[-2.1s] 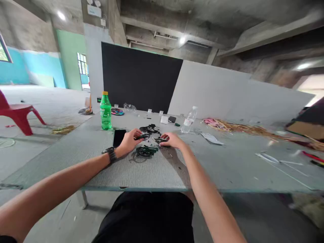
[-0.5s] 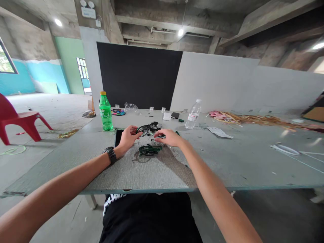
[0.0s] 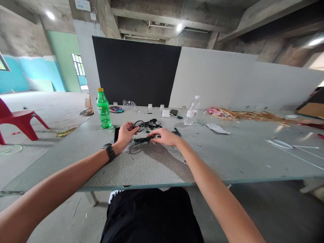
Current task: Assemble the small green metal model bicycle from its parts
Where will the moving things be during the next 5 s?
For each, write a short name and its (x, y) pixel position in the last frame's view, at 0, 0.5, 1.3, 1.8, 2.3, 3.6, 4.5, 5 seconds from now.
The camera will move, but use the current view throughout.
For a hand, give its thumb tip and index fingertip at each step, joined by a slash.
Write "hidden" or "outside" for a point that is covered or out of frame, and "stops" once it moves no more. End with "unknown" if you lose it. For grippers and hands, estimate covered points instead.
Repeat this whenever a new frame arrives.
green model bicycle frame: (144, 140) (171, 121) (170, 125) (169, 129) stops
right hand: (150, 140)/(146, 138) (175, 123)/(174, 121) (164, 134)/(164, 134) (160, 138)/(161, 138) (163, 138)/(163, 138) (152, 131)/(150, 133) (142, 135)/(137, 136) (140, 136)/(138, 137)

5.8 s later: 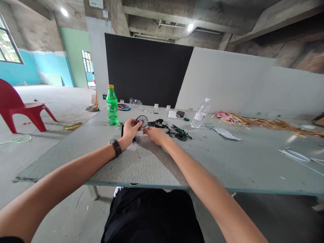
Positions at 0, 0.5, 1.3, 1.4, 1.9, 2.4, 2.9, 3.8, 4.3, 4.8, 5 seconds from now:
left hand: (143, 122)/(139, 122) (140, 120)/(137, 121) (145, 124)/(141, 123) (146, 124)/(141, 123) (145, 123)/(140, 123) (145, 124)/(144, 122) (145, 124)/(144, 123) (145, 125)/(145, 124) (144, 126)/(145, 125) stops
right hand: (149, 134)/(144, 134) (146, 128)/(144, 129) (146, 124)/(145, 124) (146, 124)/(146, 124) (146, 124)/(145, 124) (147, 124)/(146, 124) (147, 125)/(145, 124) (145, 124)/(145, 124) (144, 125)/(144, 124) stops

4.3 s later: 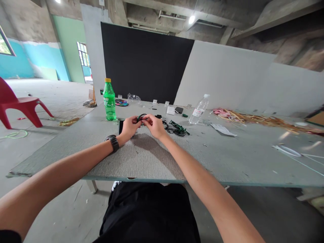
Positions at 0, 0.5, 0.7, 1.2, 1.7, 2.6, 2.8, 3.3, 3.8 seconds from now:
black spoked model wheel with green fork: (142, 119) (141, 120) (141, 121) (140, 120) (145, 120) (144, 122) (145, 124) (148, 121) (149, 120)
left hand: (142, 121)/(143, 121) (142, 122)/(142, 123) (142, 122)/(142, 123) (143, 123)/(142, 124) (144, 121)/(144, 123) (140, 115)/(143, 121) (142, 120)/(143, 120) (140, 115)/(144, 122) (139, 115)/(143, 120)
right hand: (142, 120)/(142, 120) (141, 121)/(141, 122) (141, 121)/(141, 121) (144, 121)/(143, 120) (144, 120)/(149, 116) (146, 123)/(145, 124) (145, 126)/(144, 124) (145, 122)/(144, 121) (149, 116)/(148, 120)

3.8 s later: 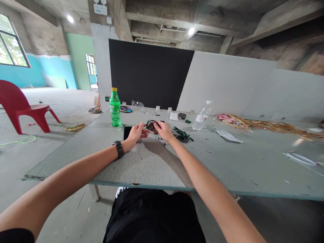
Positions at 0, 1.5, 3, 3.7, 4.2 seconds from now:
left hand: (143, 122)/(147, 126) (152, 129)/(152, 128) (152, 131)/(149, 130) stops
right hand: (152, 123)/(151, 126) (151, 125)/(149, 128) (149, 128)/(149, 130) stops

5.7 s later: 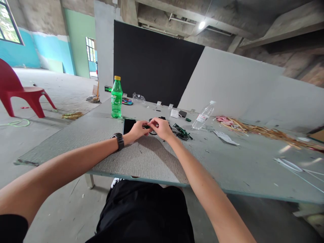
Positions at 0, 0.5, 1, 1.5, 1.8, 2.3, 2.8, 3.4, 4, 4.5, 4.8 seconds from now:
left hand: (153, 130)/(152, 128) (153, 131)/(152, 130) (152, 131)/(152, 130) (152, 132)/(152, 131) (152, 132)/(152, 132) (153, 129)/(152, 130) (150, 125)/(150, 125) stops

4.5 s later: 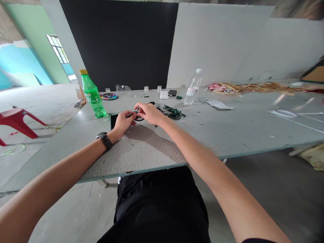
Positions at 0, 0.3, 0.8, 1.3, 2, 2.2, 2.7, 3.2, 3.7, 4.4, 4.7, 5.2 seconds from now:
black spoked model wheel with green fork: (138, 116) (138, 116) (137, 114) (138, 114) (138, 111) (140, 108) (137, 112) stops
left hand: (136, 115)/(136, 114) (136, 114)/(136, 114) (135, 113)/(130, 107) (136, 113)/(132, 108) (136, 112)/(134, 109) (131, 107)/(131, 106) (133, 111)/(133, 108) (132, 111)/(130, 109) (134, 111)/(132, 110) stops
right hand: (137, 114)/(135, 111) (138, 113)/(134, 112) (143, 107)/(137, 108) (137, 112)/(138, 108) (137, 111)/(137, 109) (138, 111)/(139, 108) (143, 115)/(136, 110) (156, 110)/(151, 111) (147, 117)/(145, 118) (162, 119)/(161, 118) (156, 118)/(157, 117) (167, 116)/(165, 114)

